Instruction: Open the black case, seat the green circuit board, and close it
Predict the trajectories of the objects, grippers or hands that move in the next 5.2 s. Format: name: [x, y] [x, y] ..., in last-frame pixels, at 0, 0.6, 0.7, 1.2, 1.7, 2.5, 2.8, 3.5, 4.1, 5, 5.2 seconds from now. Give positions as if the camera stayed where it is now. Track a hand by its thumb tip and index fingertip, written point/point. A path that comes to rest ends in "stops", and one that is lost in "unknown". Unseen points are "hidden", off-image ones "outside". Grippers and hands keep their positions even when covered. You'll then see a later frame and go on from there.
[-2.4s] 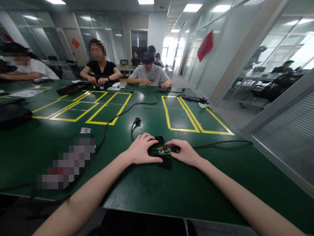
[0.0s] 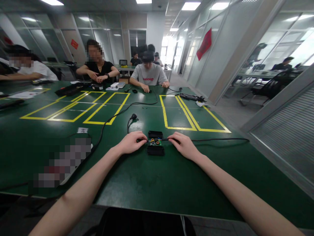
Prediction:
green circuit board with power cord: [155, 142] [156, 149] [156, 149] [155, 149] [156, 150] [157, 145] stops
left hand: [145, 141]/[146, 143] [146, 145]/[147, 148] [146, 147]/[147, 149] [145, 148]/[147, 149] [147, 149]/[148, 152] [148, 144]/[151, 141] [153, 154]/[152, 132] [152, 153]/[153, 136] [151, 153]/[152, 134] stops
right hand: [168, 139]/[166, 141] [172, 146]/[169, 148] [171, 146]/[169, 149] [170, 149]/[166, 151] [164, 158]/[167, 156] [166, 145]/[164, 143] [167, 142]/[160, 136] [167, 147]/[161, 140] stops

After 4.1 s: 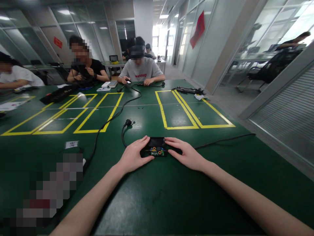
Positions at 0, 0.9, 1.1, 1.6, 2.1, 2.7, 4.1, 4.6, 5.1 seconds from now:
black case top half: [156, 142] [157, 141] [157, 142] [158, 143] [158, 148] [158, 149] [162, 155] stops
left hand: [152, 158]/[151, 137] [152, 157]/[151, 136] [151, 157]/[151, 136] [151, 156]/[154, 138] [151, 156]/[154, 144] [152, 156]/[153, 148] [162, 162]/[157, 157] [162, 162]/[160, 153] [163, 162]/[159, 154]
right hand: [168, 150]/[161, 143] [169, 151]/[161, 143] [169, 150]/[161, 143] [170, 148]/[164, 146] [168, 153]/[167, 155] [166, 156]/[159, 148] [163, 162]/[162, 156] stops

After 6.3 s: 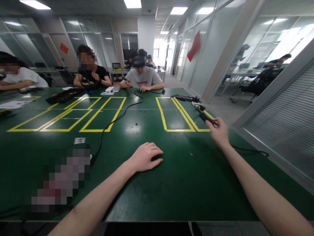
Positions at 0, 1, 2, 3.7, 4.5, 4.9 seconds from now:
green circuit board with power cord: hidden hidden hidden [200, 129] [163, 156] [163, 154]
black case bottom half: [206, 119] [207, 127] hidden [193, 130] [165, 172] [165, 172]
black case top half: [206, 117] [208, 126] hidden [198, 124] [156, 145] [158, 142]
left hand: [163, 160]/[163, 156] [161, 161]/[163, 157] [161, 161]/[163, 157] [161, 159]/[162, 157] [163, 167]/[164, 148] [163, 167]/[163, 145]
right hand: [204, 121]/[209, 122] [205, 128]/[206, 126] unknown

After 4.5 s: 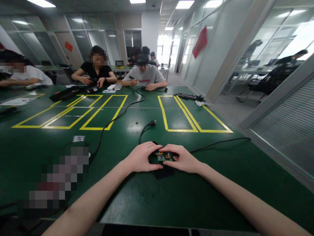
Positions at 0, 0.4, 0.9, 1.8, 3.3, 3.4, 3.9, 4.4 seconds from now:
green circuit board with power cord: [163, 156] [163, 155] [163, 157] [159, 150] stops
black case bottom half: [164, 173] [164, 173] [164, 173] [164, 173] [161, 155] stops
left hand: [162, 168]/[164, 148] [162, 168]/[163, 145] [158, 157]/[158, 152] [154, 148]/[153, 151] [151, 151]/[153, 152] [151, 151]/[152, 153] [151, 151]/[153, 154] [150, 154]/[152, 155]
right hand: [163, 162]/[159, 152] [163, 161]/[159, 154] [165, 169]/[158, 148] [160, 154]/[158, 148] [171, 153]/[169, 153] [170, 156]/[169, 154] [169, 158]/[170, 156] [170, 155]/[171, 158]

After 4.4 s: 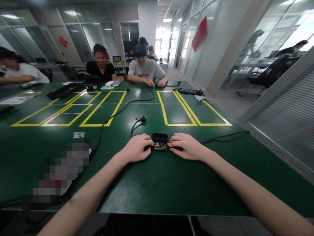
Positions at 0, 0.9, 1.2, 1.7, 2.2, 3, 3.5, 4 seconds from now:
black case bottom half: [160, 149] [161, 150] [161, 150] [163, 150] [163, 150] [164, 152] [173, 140] [208, 112]
black case top half: [160, 138] [160, 138] [161, 141] [163, 146] [163, 147] [163, 148] [172, 136] [209, 110]
left hand: [150, 148]/[152, 149] [153, 141]/[154, 138] [153, 145]/[156, 140] [156, 153]/[156, 145] [161, 154]/[157, 150] [163, 155]/[159, 149] [164, 151]/[167, 141] [162, 157]/[163, 155]
right hand: [170, 149]/[171, 151] [166, 142]/[163, 138] [167, 144]/[166, 142] [167, 154]/[163, 146] [164, 154]/[161, 148] [166, 157]/[163, 147] [176, 136]/[178, 138] [207, 114]/[212, 116]

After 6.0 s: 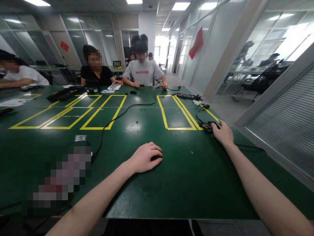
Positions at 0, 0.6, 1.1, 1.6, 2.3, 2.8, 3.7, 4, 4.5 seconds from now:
green circuit board with power cord: [209, 127] [209, 126] [216, 123] [198, 133] [165, 152] [164, 155] [161, 150] [162, 148] [164, 153]
black case bottom half: [207, 129] [207, 128] [206, 129] [192, 138] [164, 159] stops
black case top half: [213, 124] hidden hidden hidden [161, 147] [159, 142] stops
left hand: [161, 160]/[162, 159] [161, 160]/[162, 159] [162, 159]/[162, 160] [162, 160]/[163, 159] [163, 167]/[165, 144] [157, 157]/[159, 150] [154, 150]/[153, 151] [155, 146]/[153, 148] [157, 154]/[155, 155]
right hand: [210, 123]/[213, 121] [203, 127]/[205, 127] [209, 125]/[212, 121] unknown

